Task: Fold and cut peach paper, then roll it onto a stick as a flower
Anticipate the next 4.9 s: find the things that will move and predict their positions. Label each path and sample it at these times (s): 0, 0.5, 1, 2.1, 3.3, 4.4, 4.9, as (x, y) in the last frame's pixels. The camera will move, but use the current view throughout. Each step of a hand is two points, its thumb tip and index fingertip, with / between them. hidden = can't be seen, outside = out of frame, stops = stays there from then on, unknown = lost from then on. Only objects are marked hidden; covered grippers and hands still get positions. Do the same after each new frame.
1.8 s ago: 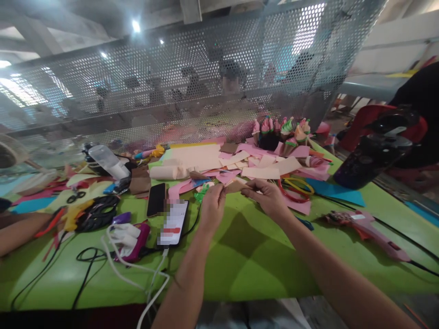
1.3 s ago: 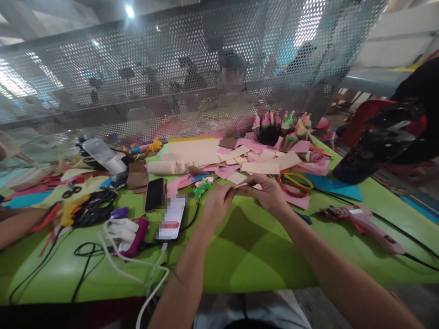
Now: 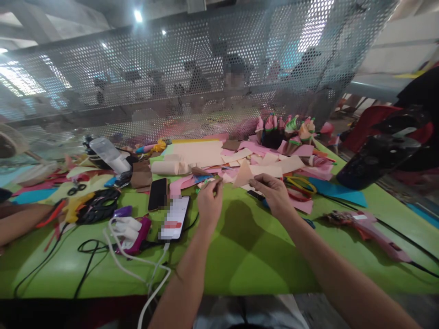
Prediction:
peach paper triangle (curled petal): (244, 175) (235, 185) (232, 189) (202, 180) (237, 195) (241, 194) (235, 189)
scissors with red and yellow handles: (298, 186) (298, 186) (298, 186) (298, 186) (313, 206) (278, 200) (271, 218)
left hand: (221, 184)/(225, 181) (234, 186)/(234, 186) (232, 185)/(227, 188) (200, 176)/(197, 185) (240, 190)/(238, 190) (239, 188)/(238, 193) (231, 182)/(231, 186)
right hand: (249, 180)/(252, 187) (243, 192)/(246, 197) (267, 172)/(264, 174) (289, 166)/(284, 162) (306, 212)/(296, 198) (264, 192)/(264, 186) (256, 219)/(254, 214)

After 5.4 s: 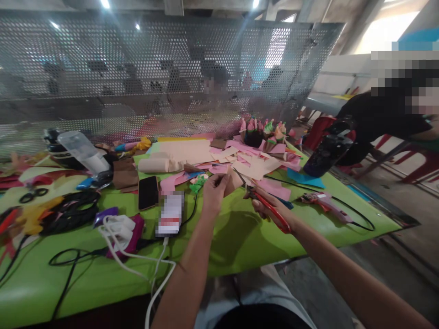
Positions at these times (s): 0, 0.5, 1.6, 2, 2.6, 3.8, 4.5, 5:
peach paper triangle (curled petal): (233, 180) (234, 180) (234, 181) (236, 184) (237, 185) (221, 176) (205, 179) (224, 176)
scissors with red and yellow handles: (263, 200) (263, 201) (262, 201) (262, 201) (262, 202) (273, 172) (284, 178) (284, 178)
left hand: (231, 176)/(230, 179) (232, 176)/(230, 180) (231, 176)/(230, 182) (237, 178)/(232, 185) (237, 178)/(233, 186) (221, 173)/(217, 177) (213, 188)/(212, 183) (217, 183)/(220, 168)
right hand: (250, 202)/(245, 199) (248, 204)/(246, 202) (246, 204)/(246, 202) (249, 202)/(249, 203) (245, 203)/(251, 203) (271, 173)/(269, 170) (242, 168)/(244, 169) (234, 180)/(229, 174)

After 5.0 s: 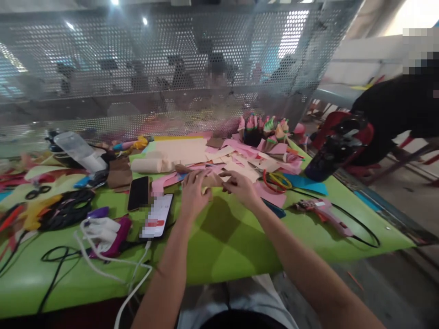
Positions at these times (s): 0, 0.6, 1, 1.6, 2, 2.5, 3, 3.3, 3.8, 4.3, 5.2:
peach paper triangle (curled petal): (213, 179) (204, 180) (209, 183) (215, 206) (220, 222) (209, 211) (212, 215) (212, 216) (213, 221) stops
thin yellow-orange stick: hidden hidden hidden hidden hidden (227, 201) (224, 193) (224, 211) (204, 219) (227, 225) (224, 233)
left hand: (206, 187)/(209, 170) (204, 179)/(209, 181) (209, 185)/(208, 177) (214, 221)/(222, 220) (214, 217)/(221, 219) (195, 207)/(192, 198) (211, 221)/(213, 215) (222, 222)/(224, 222) (210, 215)/(213, 221) (210, 222)/(199, 210) (215, 238)/(217, 233)
right hand: (223, 185)/(219, 177) (254, 185)/(257, 187) (251, 183)/(255, 186) (252, 186)/(252, 184) (238, 190)/(238, 191) (224, 215)/(224, 215) (228, 205)/(221, 200) (221, 213)/(208, 210) (224, 237)/(215, 218) (228, 225)/(222, 230) (228, 234)/(226, 232)

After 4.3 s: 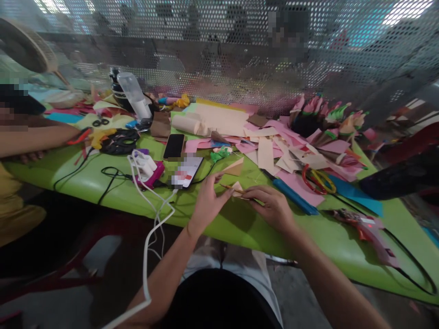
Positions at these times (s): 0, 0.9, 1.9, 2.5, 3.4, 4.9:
peach paper triangle (curled petal): (237, 189) (232, 191) stops
thin yellow-orange stick: (248, 197) (241, 204) (241, 202) (241, 205) (239, 204) (238, 199)
left hand: (233, 189)/(225, 175) (231, 205)/(235, 202) (232, 205)/(237, 205) (232, 207)/(237, 207) (230, 210)/(235, 203) (228, 212)/(231, 197)
right hand: (249, 198)/(242, 200) (245, 207)/(243, 204) (244, 201)/(244, 205) (243, 205)/(244, 208) (243, 204)/(242, 208) (249, 208)/(239, 196)

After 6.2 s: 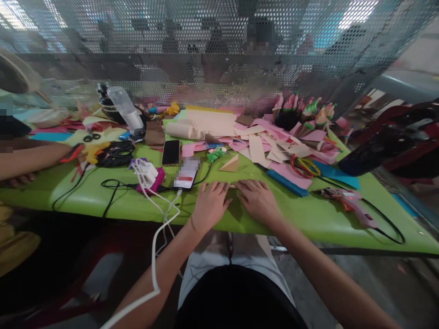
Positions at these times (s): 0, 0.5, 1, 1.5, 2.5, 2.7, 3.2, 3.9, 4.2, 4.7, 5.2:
peach paper triangle (curled petal): (232, 186) (231, 185) (229, 182) (231, 180) (232, 182) (232, 180) (232, 185) (229, 182) (230, 180) (232, 178) (222, 154)
left hand: (230, 199)/(231, 186) (230, 195)/(230, 182) (230, 196)/(230, 181) (228, 196)/(228, 181) (229, 195)/(228, 180) (228, 196)/(227, 181) (228, 201)/(229, 184) (220, 196)/(224, 179) (220, 192)/(225, 174) (226, 175)/(228, 176) (222, 160)/(220, 147)
right hand: (240, 195)/(233, 186) (239, 194)/(234, 184) (239, 195)/(233, 183) (242, 194)/(234, 185) (240, 195)/(234, 186) (240, 195)/(235, 185) (241, 199)/(234, 189) (248, 192)/(240, 183) (247, 194)/(242, 190) (253, 197)/(246, 195) (249, 196)/(245, 197)

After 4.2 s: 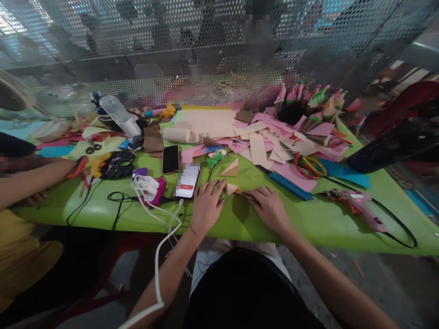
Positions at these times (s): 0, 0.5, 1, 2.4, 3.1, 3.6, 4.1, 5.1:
peach paper triangle (curled petal): (231, 188) (233, 186) (222, 160) stops
peach paper triangle: (231, 168) (231, 168) (231, 168) (249, 187) (243, 186) (238, 191) stops
thin yellow-orange stick: (244, 194) (239, 202) (234, 201) (245, 200) (245, 200) (247, 199) (248, 198) (258, 203)
left hand: (222, 199)/(226, 181) (227, 182)/(230, 182) (222, 165)/(219, 151) (243, 196)/(240, 185) (235, 192)/(229, 188) (231, 200)/(238, 194) (230, 198)/(236, 198) (232, 200)/(236, 199)
right hand: (249, 199)/(244, 195) (256, 202)/(248, 200) (251, 201)/(248, 202) (253, 193)/(257, 182) (254, 193)/(250, 194) (248, 197)/(242, 196) (254, 200)/(245, 196) (271, 203)/(266, 205)

